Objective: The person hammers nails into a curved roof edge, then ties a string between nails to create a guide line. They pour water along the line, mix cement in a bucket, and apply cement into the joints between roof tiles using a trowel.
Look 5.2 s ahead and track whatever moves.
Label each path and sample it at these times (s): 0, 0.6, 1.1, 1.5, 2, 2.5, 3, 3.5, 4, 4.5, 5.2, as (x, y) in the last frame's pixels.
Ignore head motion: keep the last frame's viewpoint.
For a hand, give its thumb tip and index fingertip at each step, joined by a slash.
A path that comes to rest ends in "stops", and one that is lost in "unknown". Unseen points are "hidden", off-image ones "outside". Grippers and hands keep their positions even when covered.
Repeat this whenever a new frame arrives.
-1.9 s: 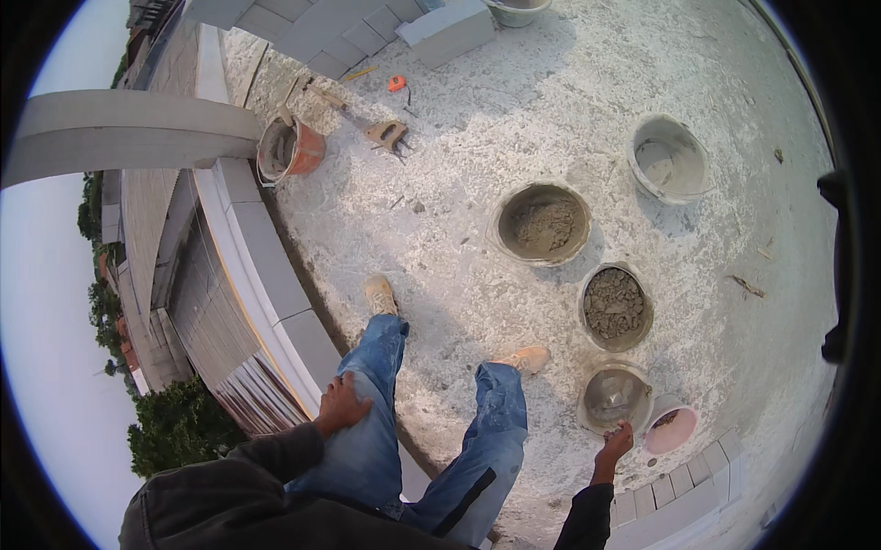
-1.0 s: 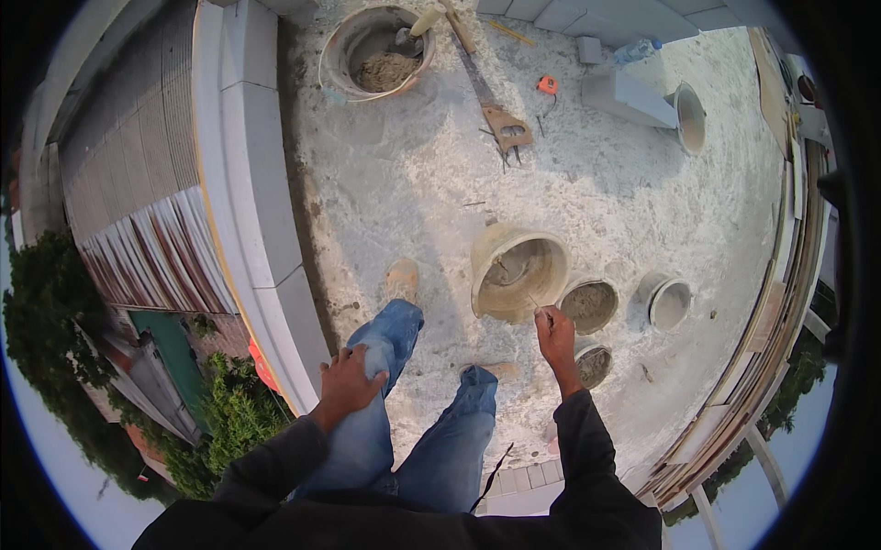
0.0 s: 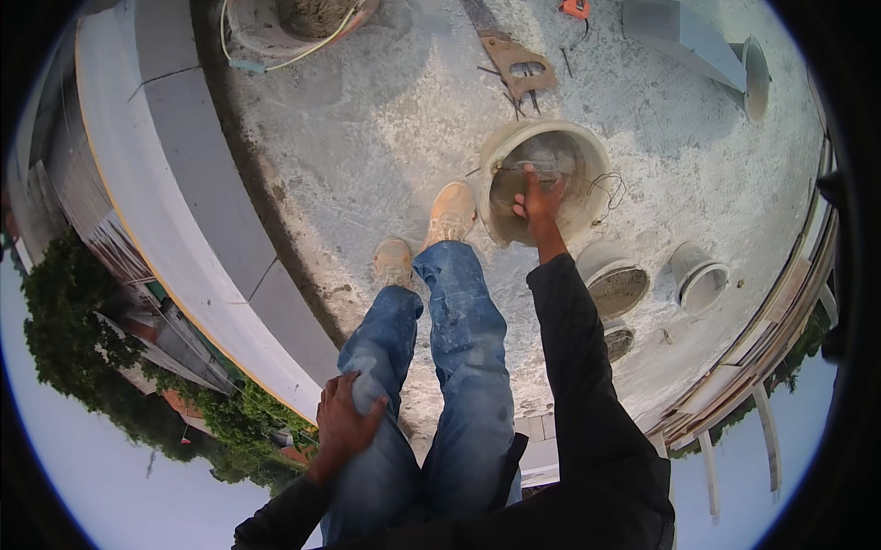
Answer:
clear plastic cup: (545, 162) (534, 210) (565, 261) (313, 211) (107, 185) (119, 47) outside outside (172, 39) outside outside
left hand: (383, 402)/(353, 372) (388, 399)/(358, 367) (493, 314)/(504, 189) (344, 278)/(284, 111) (141, 205)/(112, 144) (232, 229)/(193, 188) (292, 247)/(274, 232) (277, 239)/(273, 238) (287, 263)/(278, 254) (271, 259)/(268, 251) (282, 254)/(279, 252)
right hand: (528, 173)/(542, 182) (530, 235)/(532, 228) (569, 301)/(569, 293) (388, 283)/(340, 266) (110, 267)/(91, 155) (118, 97)/(121, 36) (157, 0)/outside (167, 13)/outside (175, 59)/(168, 28) (127, 7)/outside (158, 23)/outside

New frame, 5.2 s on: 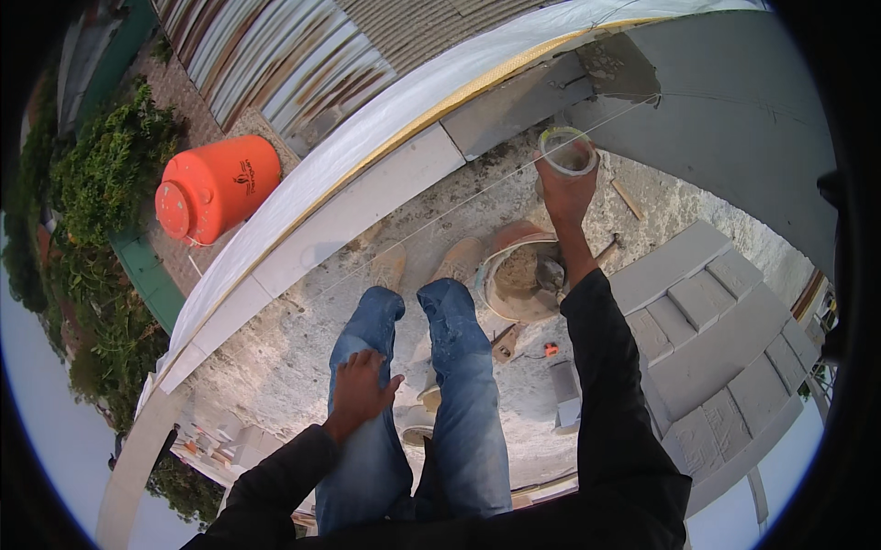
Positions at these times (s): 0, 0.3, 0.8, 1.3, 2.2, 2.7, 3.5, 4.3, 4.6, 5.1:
clear plastic cup: (569, 153) (486, 170) (411, 204) (340, 251) (313, 277) (418, 201) (468, 176) (265, 299) (250, 308) (258, 283)
left hand: (398, 380)/(381, 358) (374, 393)/(359, 376) (351, 395)/(337, 378) (341, 397)/(329, 380) (340, 405)/(329, 391) (349, 402)/(338, 387) (354, 409)/(339, 399) (336, 416)/(327, 406) (329, 418)/(324, 409) (328, 418)/(323, 409)
right hand: (533, 156)/(573, 141) (467, 189)/(499, 154) (400, 221)/(423, 190) (336, 267)/(345, 237) (310, 294)/(317, 263) (403, 218)/(430, 188) (453, 193)/(472, 157) (276, 316)/(262, 286) (261, 323)/(246, 296) (265, 299)/(255, 270)

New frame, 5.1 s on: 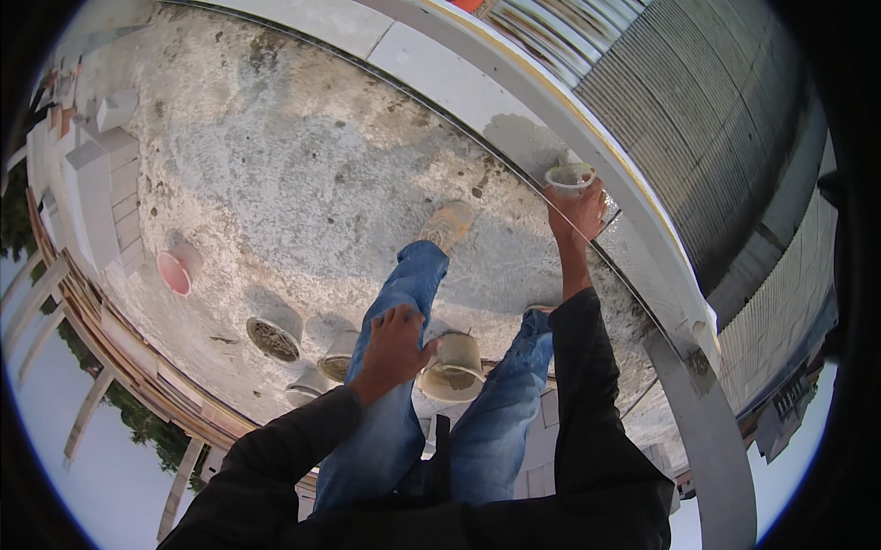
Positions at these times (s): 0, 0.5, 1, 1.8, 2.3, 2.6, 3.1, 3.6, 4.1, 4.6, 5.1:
clear plastic cup: (570, 179) (538, 154) (456, 69) (454, 67) (475, 102) (436, 84) (507, 137) (490, 117) (492, 153) (516, 224) (481, 118)
left hand: (435, 344)/(420, 320) (433, 342)/(418, 319) (435, 346)/(418, 325) (432, 346)/(415, 324) (427, 348)/(409, 326) (417, 344)/(401, 321) (420, 345)/(405, 322) stops
right hand: (547, 189)/(588, 177) (515, 168)/(556, 142) (431, 89)/(470, 54) (433, 88)/(466, 52) (455, 122)/(480, 82) (427, 102)/(445, 65) (489, 151)/(524, 121) (481, 135)/(513, 106) (472, 170)/(514, 136) (498, 232)/(542, 209) (477, 141)/(504, 113)

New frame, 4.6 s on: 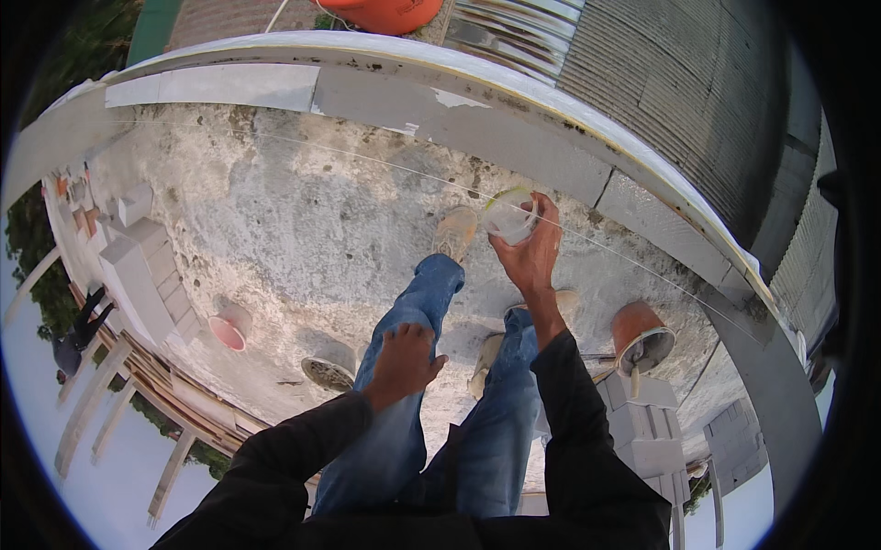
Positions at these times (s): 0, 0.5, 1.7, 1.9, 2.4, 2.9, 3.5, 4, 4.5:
clear plastic cup: (511, 216) (443, 122) (536, 299) (540, 379) (493, 362) hidden hidden hidden hidden
orange cement bucket: (641, 338) (641, 338) (641, 338) (641, 338) (641, 338) (641, 338) (639, 342) (663, 342) (653, 340)
wooden-handled trowel: (635, 366) (635, 366) (635, 366) (635, 366) (635, 366) (635, 366) (626, 345) (643, 340) (661, 345)
left hand: (442, 360)/(428, 338) (446, 363)/(432, 342) (408, 337)/(402, 313) (410, 320)/(407, 295) (462, 310)/(475, 281) (588, 333)/(586, 307) (640, 310)/(618, 305) (686, 329)/(675, 311) (679, 360)/(679, 341)
right hand: (488, 230)/(526, 195) (438, 148)/(455, 111) (524, 306)/(563, 304) (536, 371)/(552, 380) (469, 361)/(469, 376) (568, 376)/(572, 380) (612, 348)/(611, 349) (629, 346)/(626, 346) (640, 356)/(644, 353)

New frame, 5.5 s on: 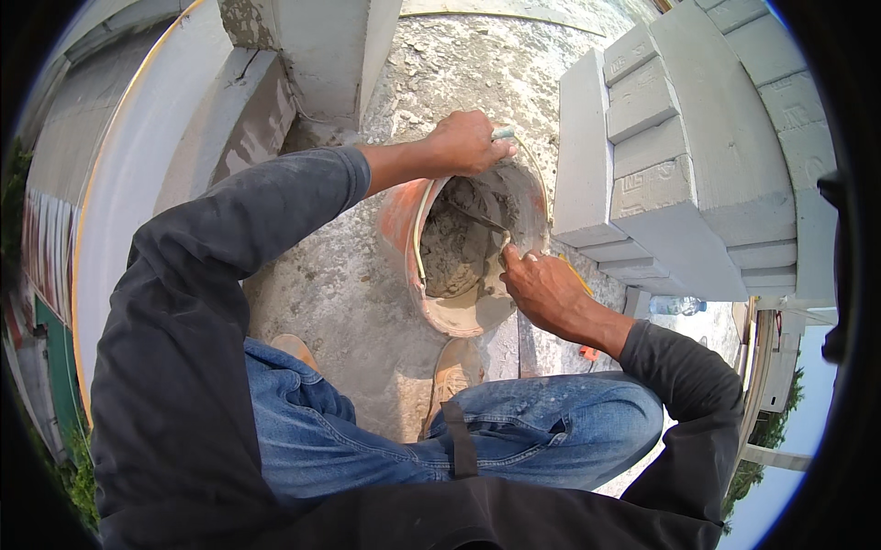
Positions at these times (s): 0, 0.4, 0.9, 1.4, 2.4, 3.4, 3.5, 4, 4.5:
orange cement bucket: (468, 241) (466, 243) (469, 252) (468, 254) (458, 245) (449, 236) (451, 236) (455, 240) (459, 245)
wooden-handled trowel: (489, 227) (522, 187) (480, 280) (506, 297) (458, 285) (463, 256) (476, 212) (468, 261) (504, 238)
left hand: (523, 152)/(472, 153) (521, 155)/(481, 155) (527, 162)/(487, 167) (514, 163)/(480, 169) (490, 153)/(454, 163) (473, 144)/(437, 157) (477, 142)/(440, 157) (484, 147)/(448, 158) (492, 152)/(449, 159)
right hand: (517, 279)/(520, 259) (544, 235)/(545, 215) (502, 324)/(517, 311) (513, 306)/(530, 334) (487, 311)/(510, 325) (517, 298)/(515, 276) (512, 269)/(514, 256) (494, 292)/(513, 315) (528, 277)/(545, 273)

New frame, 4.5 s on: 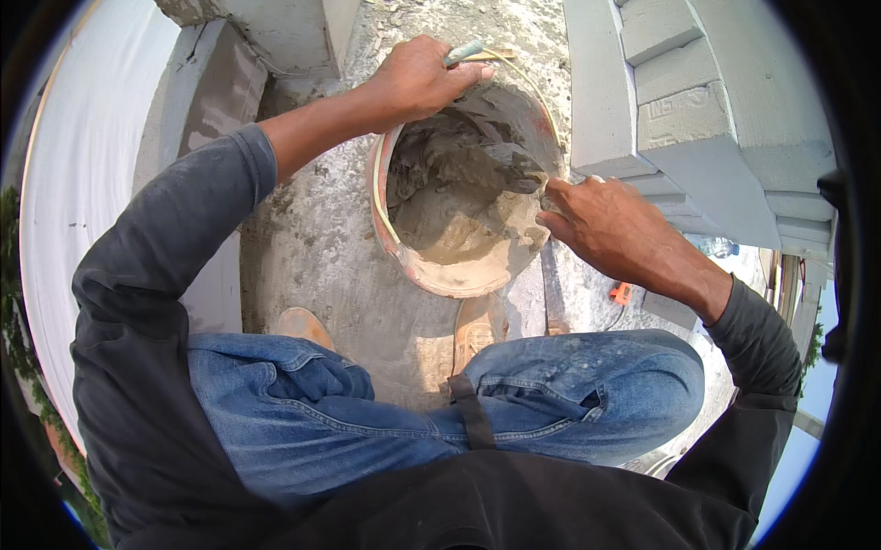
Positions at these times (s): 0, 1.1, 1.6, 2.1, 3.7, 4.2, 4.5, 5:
orange cement bucket: (467, 188) (470, 187) (475, 187) (483, 182) (410, 139) stops
wooden-handled trowel: (518, 177) (492, 211) (493, 231) (478, 245) (434, 92) (451, 102) (392, 81) (219, 42)
left hand: (492, 77)/(443, 92) (510, 82)/(457, 90) (526, 88)/(477, 90) (535, 88)/(485, 86) (202, 68)/(198, 66) (236, 85)/(199, 59) (255, 145)/(246, 99) (173, 172)/(151, 136)
right hand: (550, 221)/(569, 215) (535, 264)/(554, 252) (540, 261)/(557, 273) (524, 264)/(530, 289) (524, 162)/(501, 166) (531, 181)/(511, 177) (476, 142)/(450, 148) (243, 125)/(252, 83)

